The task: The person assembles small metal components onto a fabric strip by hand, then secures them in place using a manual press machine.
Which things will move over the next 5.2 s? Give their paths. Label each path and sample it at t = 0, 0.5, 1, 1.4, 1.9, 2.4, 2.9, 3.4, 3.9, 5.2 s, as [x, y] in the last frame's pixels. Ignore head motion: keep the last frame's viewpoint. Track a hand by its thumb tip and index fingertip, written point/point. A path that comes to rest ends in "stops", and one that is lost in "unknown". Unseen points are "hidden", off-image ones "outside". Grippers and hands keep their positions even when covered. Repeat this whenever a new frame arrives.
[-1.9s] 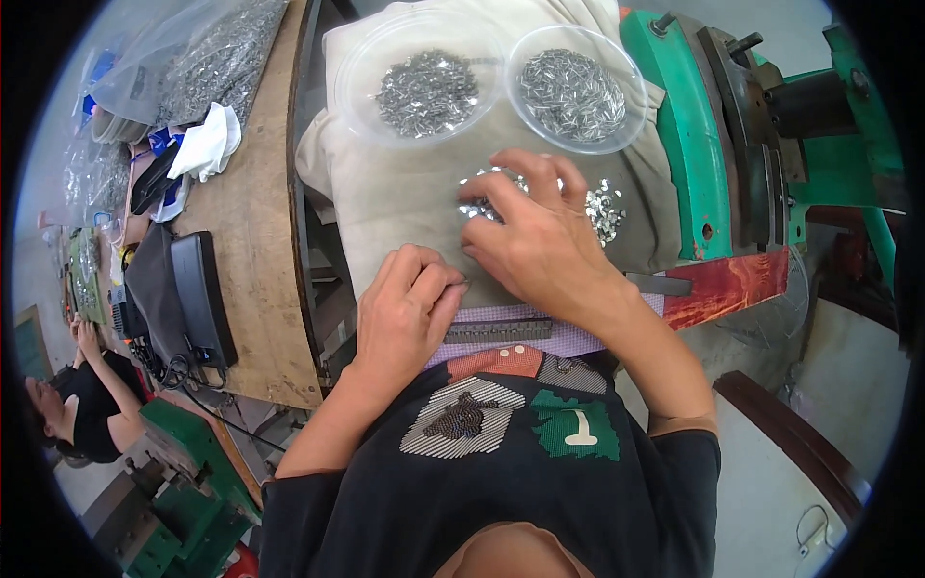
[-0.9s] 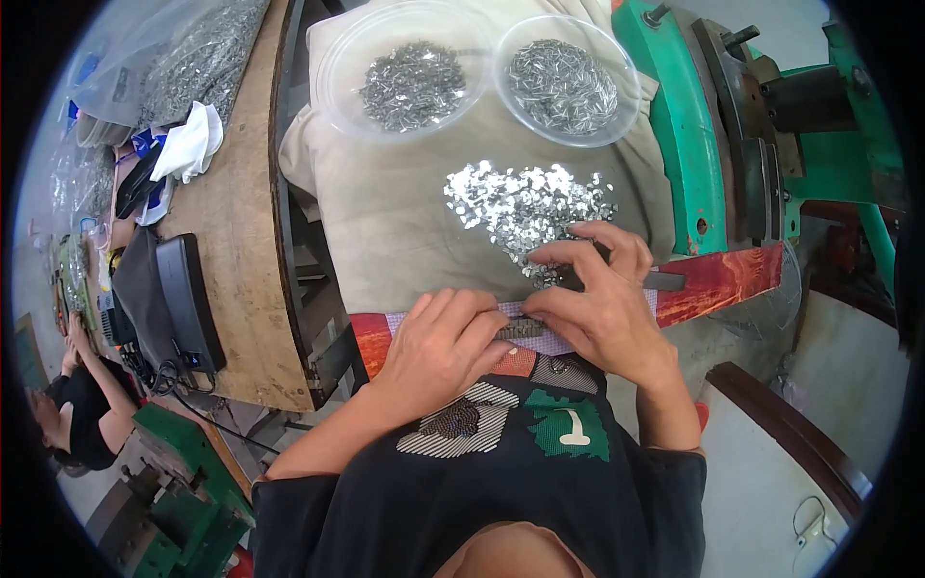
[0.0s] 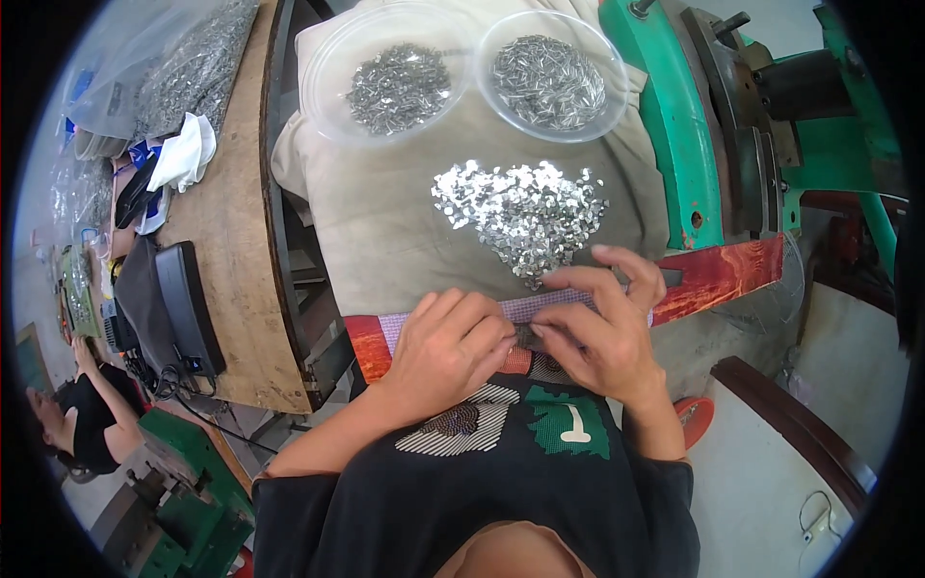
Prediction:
slotted dark metal jig strip: [520, 334] [504, 334] [474, 319] [471, 319] [484, 316] [486, 316] [488, 316] [460, 319] stops
left hand: [504, 347]/[501, 332] [490, 353]/[489, 327] [473, 342]/[465, 312] [470, 343]/[459, 316] [477, 341]/[473, 320] [494, 332]/[492, 314] [472, 334]/[466, 321] [438, 292]/[439, 270] [440, 252]/[435, 242] [522, 121]/[522, 108]
right hand: [542, 329]/[547, 322] [530, 291]/[529, 280] [521, 273]/[517, 263] [515, 275]/[510, 265] [521, 288]/[527, 280] [519, 292]/[515, 288] [519, 331]/[521, 321] [499, 263]/[497, 256] [573, 136]/[576, 128] [511, 327]/[513, 318]

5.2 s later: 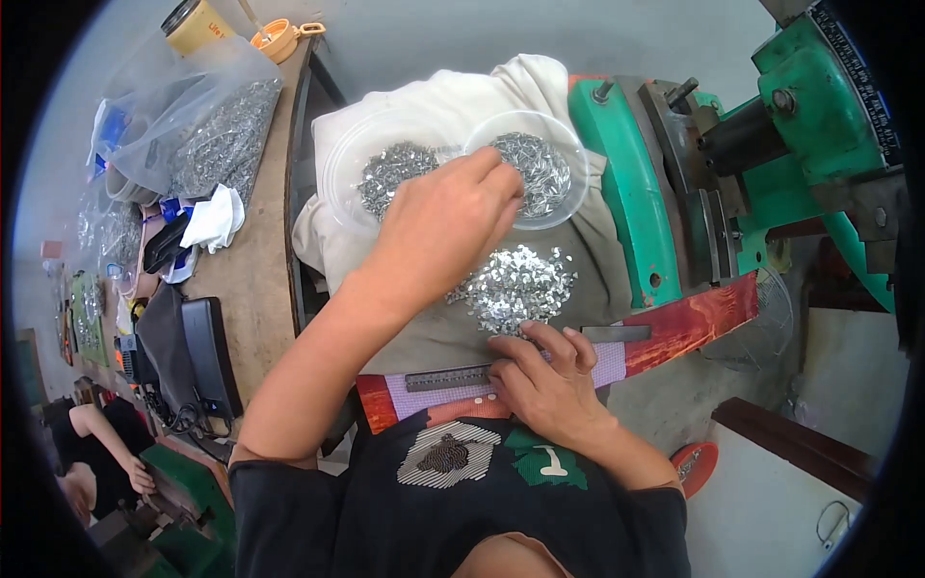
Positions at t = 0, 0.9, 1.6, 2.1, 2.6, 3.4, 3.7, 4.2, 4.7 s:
slotted dark metal jig strip: [457, 377] [457, 377] [467, 360] [466, 359] [472, 364] [470, 362] [470, 360] [469, 356] [491, 358]
left hand: [503, 209]/[502, 199] [421, 398]/[414, 374] [428, 380]/[420, 352] [427, 379]/[420, 353] [430, 380]/[426, 361] [427, 380]/[420, 363] [426, 378]/[419, 359] [429, 381]/[422, 361] [477, 370]/[474, 361]
right hand: [502, 382]/[503, 374] [511, 392]/[511, 367] [526, 376]/[520, 366] [526, 379]/[523, 366] [526, 381]/[524, 374] [530, 380]/[529, 371] [532, 378]/[532, 367] [525, 368]/[523, 355] [570, 275]/[576, 265]

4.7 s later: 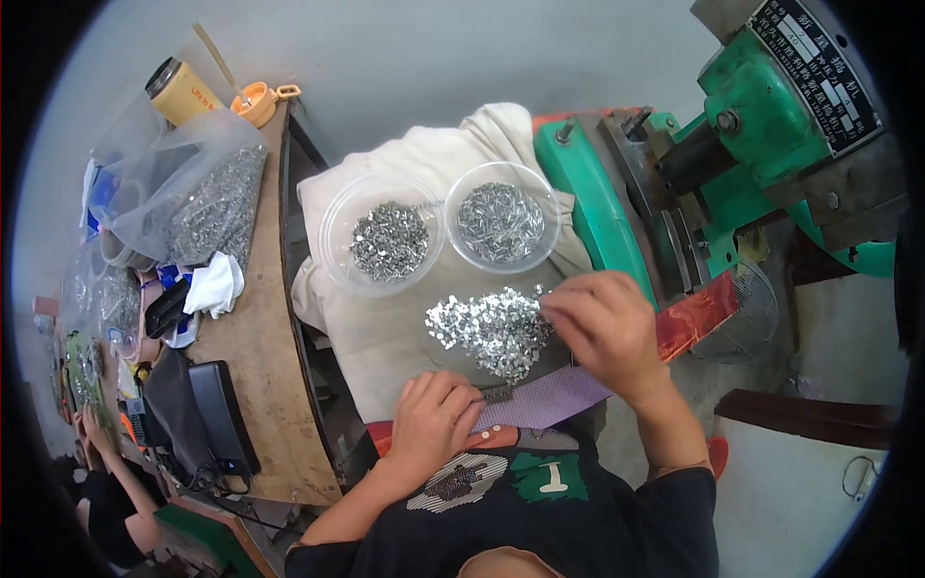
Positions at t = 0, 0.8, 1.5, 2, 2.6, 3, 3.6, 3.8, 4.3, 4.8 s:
slotted dark metal jig strip: [488, 396] [469, 398] stops
small bunch of thin metal pins: hidden hidden hidden hidden [466, 207] [484, 200] [484, 195] [482, 198] [487, 191] [489, 181]
left hand: [477, 409]/[473, 401] [455, 411]/[440, 378] [411, 406]/[408, 390] [489, 396]/[490, 390] [458, 349]/[458, 335] [489, 221]/[475, 192] [478, 204]/[476, 201] [473, 206]/[468, 207] [487, 198]/[476, 201] [488, 185]/[480, 190]
right hand: [550, 312]/[554, 303] [473, 226]/[476, 224] [471, 218]/[470, 211] [462, 216]/[458, 212] [477, 214]/[476, 204] [489, 202]/[481, 201] [493, 197]/[482, 193] [504, 195]/[488, 189] [496, 195]/[489, 194] [495, 189]/[500, 184]

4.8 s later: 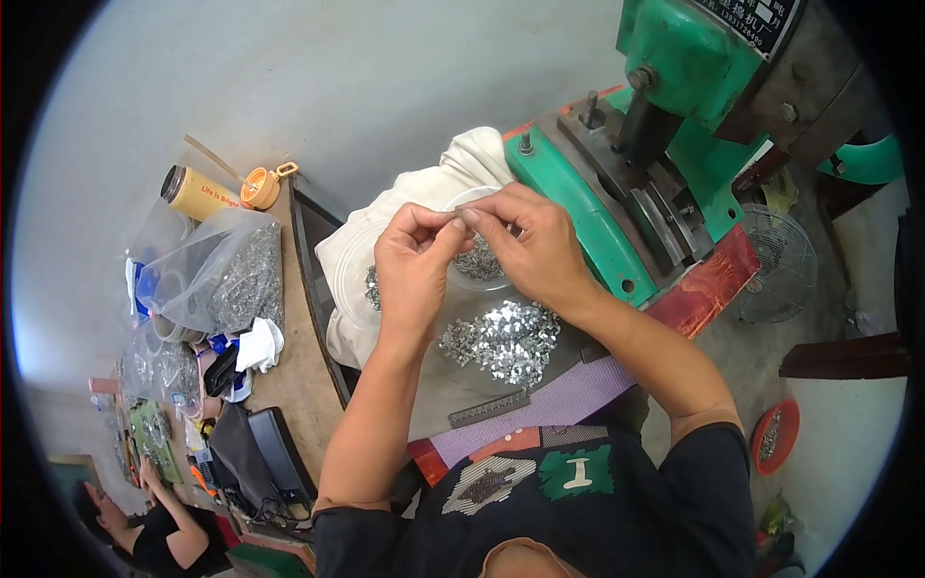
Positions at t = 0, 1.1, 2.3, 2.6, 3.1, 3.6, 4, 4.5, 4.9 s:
slotted dark metal jig strip: [488, 409] [488, 409] [473, 417] stops
small bunch of thin metal pins: [458, 212] [462, 377] hidden hidden hidden hidden hidden hidden hidden
left hand: [458, 216]/[453, 222] [438, 428]/[429, 412] [475, 434]/[459, 421] [475, 434]/[458, 422] [473, 434]/[458, 421] stops
right hand: [463, 218]/[471, 212] [471, 375]/[472, 370] [472, 409]/[475, 401] [469, 412]/[472, 404] [476, 415]/[476, 405] [473, 414]/[473, 404] [470, 415]/[471, 403] [479, 415]/[479, 403] [484, 413]/[487, 401]

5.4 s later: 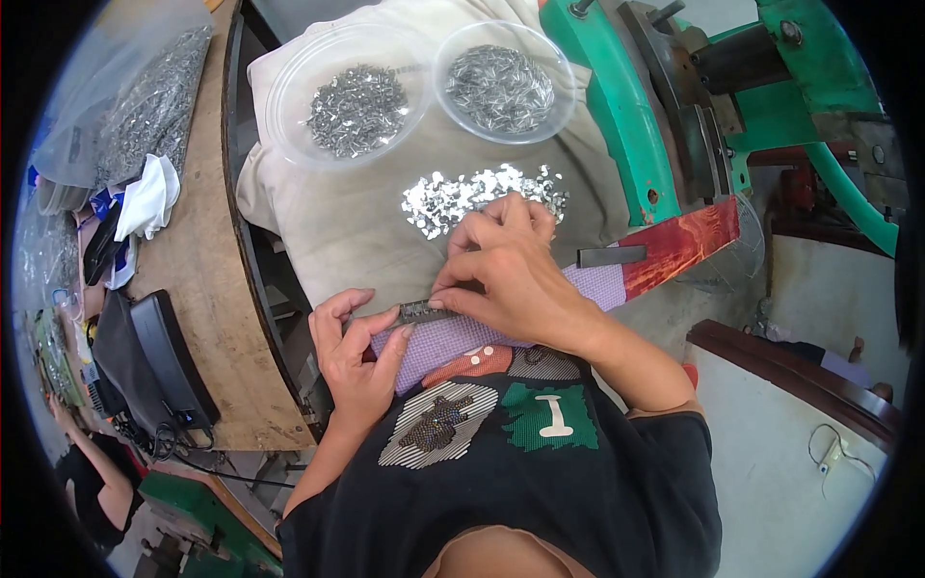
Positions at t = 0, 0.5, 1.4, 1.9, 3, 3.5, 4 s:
slotted dark metal jig strip: [422, 311] [435, 310] [448, 304] [452, 306] stops
right hand: [441, 307]/[447, 291] [452, 303]/[456, 289] [475, 301]/[482, 287] [485, 296]/[490, 284] [508, 292]/[507, 281] stops

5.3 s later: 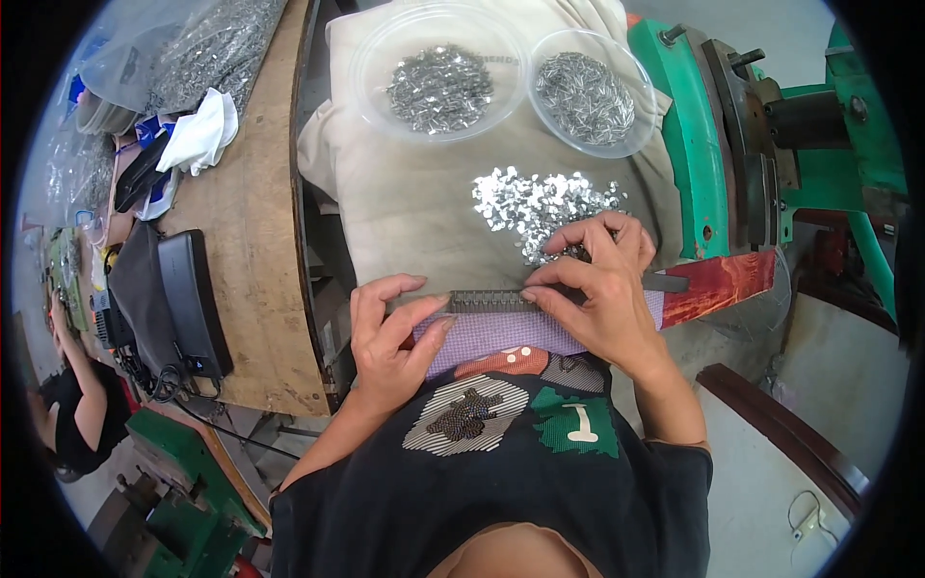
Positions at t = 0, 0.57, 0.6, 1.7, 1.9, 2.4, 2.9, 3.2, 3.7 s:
slotted dark metal jig strip: [500, 301] [503, 301] [503, 301] [461, 300] [458, 301] [512, 299] [507, 306] stops
right hand: [534, 298]/[540, 285] [566, 295]/[573, 286] [564, 296]/[571, 288] [480, 316]/[472, 305] [479, 316]/[475, 307] [581, 296]/[589, 289] [636, 283]/[642, 283] [632, 286]/[637, 292] [631, 281]/[636, 277]

